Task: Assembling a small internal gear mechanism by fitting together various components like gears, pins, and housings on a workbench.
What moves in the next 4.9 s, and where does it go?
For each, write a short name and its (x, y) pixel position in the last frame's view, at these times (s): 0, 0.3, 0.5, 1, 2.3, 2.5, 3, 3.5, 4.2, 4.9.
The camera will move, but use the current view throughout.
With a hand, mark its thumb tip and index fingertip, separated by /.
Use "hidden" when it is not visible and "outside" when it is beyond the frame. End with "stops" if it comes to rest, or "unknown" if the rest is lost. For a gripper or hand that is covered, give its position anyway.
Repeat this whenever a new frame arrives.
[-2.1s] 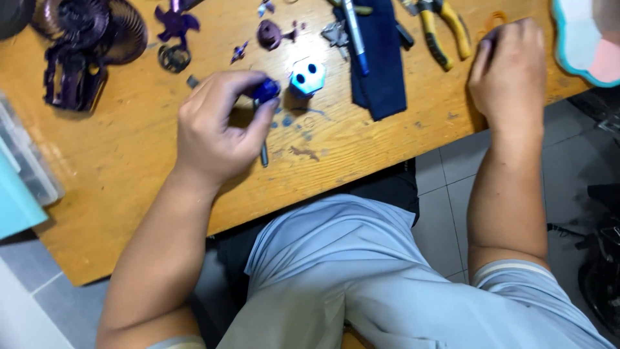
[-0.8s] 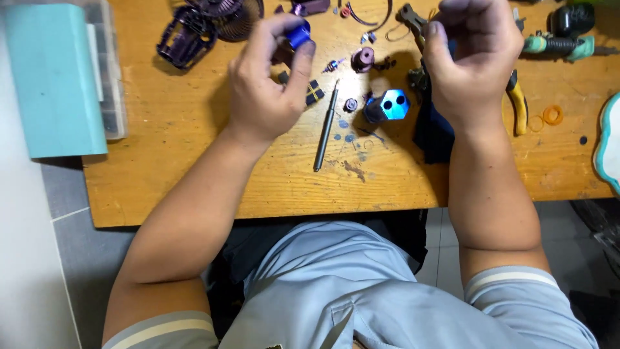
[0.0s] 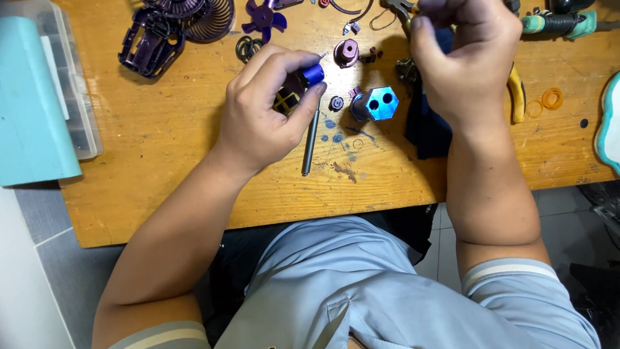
small blue cylindrical motor housing: (311, 75) (312, 79) (308, 85) (315, 109) hidden hidden hidden hidden hidden hidden
blue hexagonal holder with two holes: (375, 105) (375, 105) (375, 105) hidden (387, 109) (393, 104) (417, 100) (455, 72) stops
slim gray screwdriver: (312, 134) (312, 134) (312, 134) hidden (318, 114) (325, 110) (224, 112) (227, 107) (235, 97) (235, 97)
thin orange rubber band: hidden hidden (402, 32) (354, 99) hidden hidden hidden hidden hidden hidden
small motor rotor with shaft: (315, 61) (315, 61) (315, 61) (315, 61) (315, 61) (315, 61) (315, 61) (315, 61) (314, 59) (332, 83)
blue and silver pen: (429, 45) (429, 45) (429, 45) (429, 45) (429, 45) (429, 45) (429, 45) (439, 42) (440, 33) (440, 33)
left hand: (319, 85)/(315, 63) (322, 87)/(313, 67) (322, 97)/(316, 72) (350, 126)/(337, 108) (320, 143)/(300, 149) (316, 143)/(299, 149) (235, 134)/(211, 146) (317, 80)/(294, 78) (317, 67)/(303, 62) (327, 90)/(321, 78)
right hand: (422, 17)/(422, 16) (407, 42)/(421, 39) (405, 36)/(415, 31) (365, 84)/(372, 71) (383, 124)/(391, 89) (386, 120)/(403, 87) (417, 98)/(436, 75) (424, 43)/(446, 17) (373, 131)/(360, 117) (371, 117)/(358, 93)

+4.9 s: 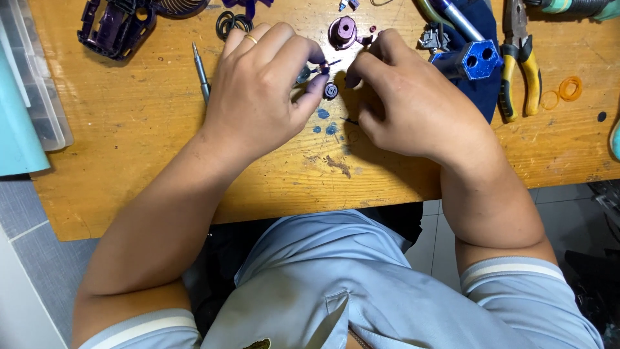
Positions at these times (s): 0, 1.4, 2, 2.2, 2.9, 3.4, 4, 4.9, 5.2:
small blue cylindrical motor housing: hidden hidden hidden hidden hidden hidden (291, 57) (307, 57) (335, 71)
blue hexagonal holder with two holes: (467, 62) (467, 62) (446, 69) (452, 67) (486, 57) stops
thin orange rubber band: hidden (358, 72) (365, 106) (365, 106) hidden hidden hidden hidden hidden
small motor rotor with shaft: (325, 68) hidden (369, 73) stops
small curved dark gray magnet: (256, 68) (256, 68) (256, 68) hidden hidden hidden hidden (379, 57) (374, 72)
left hand: (318, 76)/(311, 62) (339, 114)/(344, 84) (334, 153)/(314, 141) (277, 80)/(243, 66) (246, 71)/(255, 74) (249, 75)/(264, 47) (340, 78)/(318, 71) (309, 74)/(333, 45) (325, 80)/(350, 35)
right hand: (368, 106)/(354, 79) (371, 80)/(380, 72) (428, 83)/(461, 41) (451, 72)/(466, 46) (366, 72)/(378, 51) (352, 87)/(357, 70) (341, 81)/(338, 57) (388, 60)/(388, 54) (382, 74)/(381, 61)

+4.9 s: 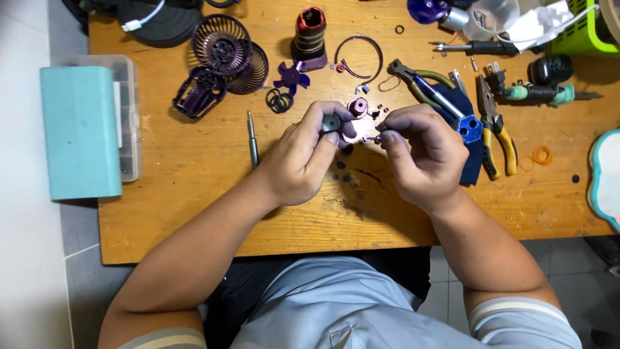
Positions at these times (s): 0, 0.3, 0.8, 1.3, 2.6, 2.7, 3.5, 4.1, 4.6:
small blue cylindrical motor housing: (331, 124) (351, 134) (353, 136) (354, 137) (354, 139) (355, 142) (298, 119) (299, 114) (319, 131)
small curved dark gray magnet: (382, 127) (379, 136) (361, 137) hidden hidden hidden hidden hidden hidden
small curved dark gray magnet: (299, 123) (299, 123) (299, 123) (299, 123) (299, 123) (299, 123) (320, 130) (335, 135) (358, 143)
left hand: (333, 135)/(350, 117) (344, 140)/(362, 111) (343, 143)/(358, 117) (336, 147)/(355, 117) (340, 146)/(356, 118) (341, 147)/(355, 121) (290, 135)/(291, 130) (333, 143)/(320, 130) (353, 160)/(339, 139)
right hand: (388, 128)/(389, 124) (385, 137)/(384, 128) (367, 140)/(364, 131) (365, 143)/(359, 133) (353, 153)/(358, 140) (354, 153)/(358, 140) (359, 138)/(364, 125) (358, 148)/(367, 128) (365, 150)/(370, 144)

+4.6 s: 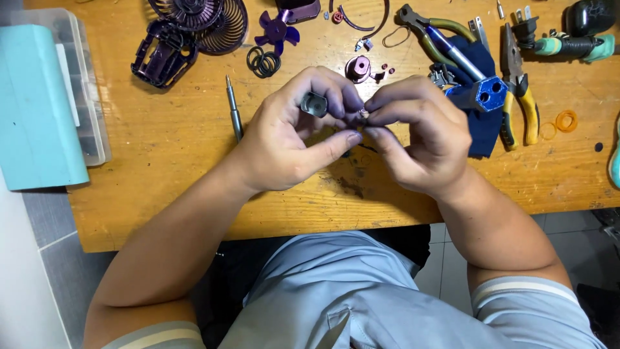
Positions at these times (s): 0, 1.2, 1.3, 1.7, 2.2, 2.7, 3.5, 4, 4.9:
small blue cylindrical motor housing: (313, 105) (340, 128) (340, 128) (341, 127) (348, 112) (355, 121) stops
small curved dark gray magnet: (360, 119) (390, 119) (399, 106) (394, 95) (392, 101) (394, 98) (406, 99) (393, 107) (367, 120)
left hand: (354, 139)/(337, 115) (353, 143)/(359, 122) (353, 143)/(359, 122) (355, 142)/(357, 122) (360, 126)/(365, 89) (362, 134)/(366, 91) (365, 141)/(370, 99) (367, 134)/(365, 95) (359, 133)/(362, 100)
right hand: (368, 125)/(375, 119) (395, 126)/(413, 93) (410, 113)/(412, 84) (402, 89)/(389, 87) (398, 101)/(394, 92) (399, 98)/(394, 89) (413, 93)/(408, 88) (405, 98)/(404, 98) (374, 112)/(376, 106)

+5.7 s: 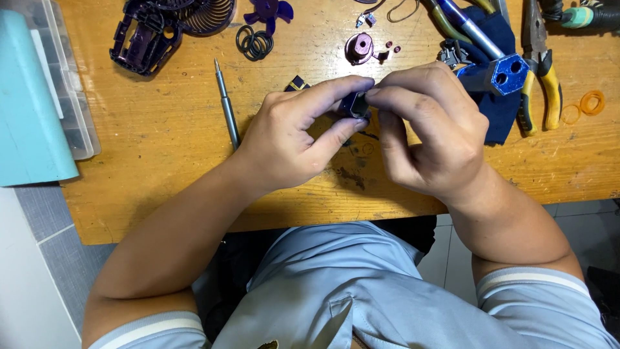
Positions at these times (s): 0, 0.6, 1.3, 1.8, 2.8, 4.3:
small blue cylindrical motor housing: (354, 104) (349, 103) (347, 101) (332, 74) (351, 85) (353, 96)
small motor rotor with shaft: (385, 90) (385, 90) (385, 90) (385, 90) (392, 88) (366, 98)
left hand: (356, 122)/(365, 80) (347, 119)/(359, 80) (342, 116)/(355, 80) (338, 93)/(338, 46) (343, 98)/(360, 54) (344, 108)/(360, 79)
right hand: (388, 100)/(374, 94) (387, 102)/(361, 93) (387, 109)/(360, 98) (420, 61)/(400, 54) (388, 86)/(399, 71) (381, 98)/(377, 98)

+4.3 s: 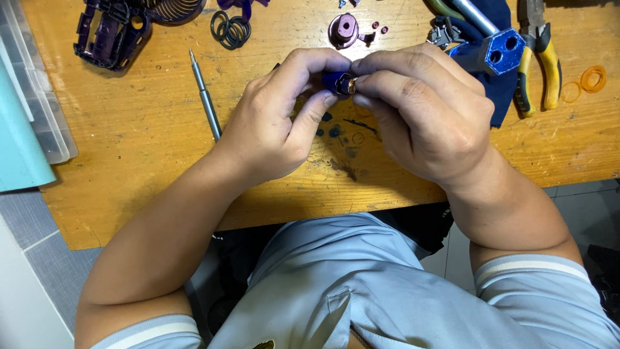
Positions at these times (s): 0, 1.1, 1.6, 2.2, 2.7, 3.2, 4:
small blue cylindrical motor housing: (336, 83) (341, 83) (336, 79) (338, 81) (342, 87) (348, 92) (350, 83)
small motor rotor with shaft: (349, 85) (353, 80) (348, 71) (353, 72) hidden hidden hidden
left hand: (328, 97)/(343, 65) (337, 100)/(349, 65) (336, 94)/(344, 63) (339, 99)/(343, 62) (342, 100)/(340, 67) (344, 107)/(346, 72) (346, 105)/(351, 63)
right hand: (364, 84)/(360, 85) (374, 79)/(370, 66) (362, 82)/(361, 61) (361, 85)/(369, 67) (366, 84)/(366, 69) (371, 84)/(377, 79) (375, 82)/(379, 80)

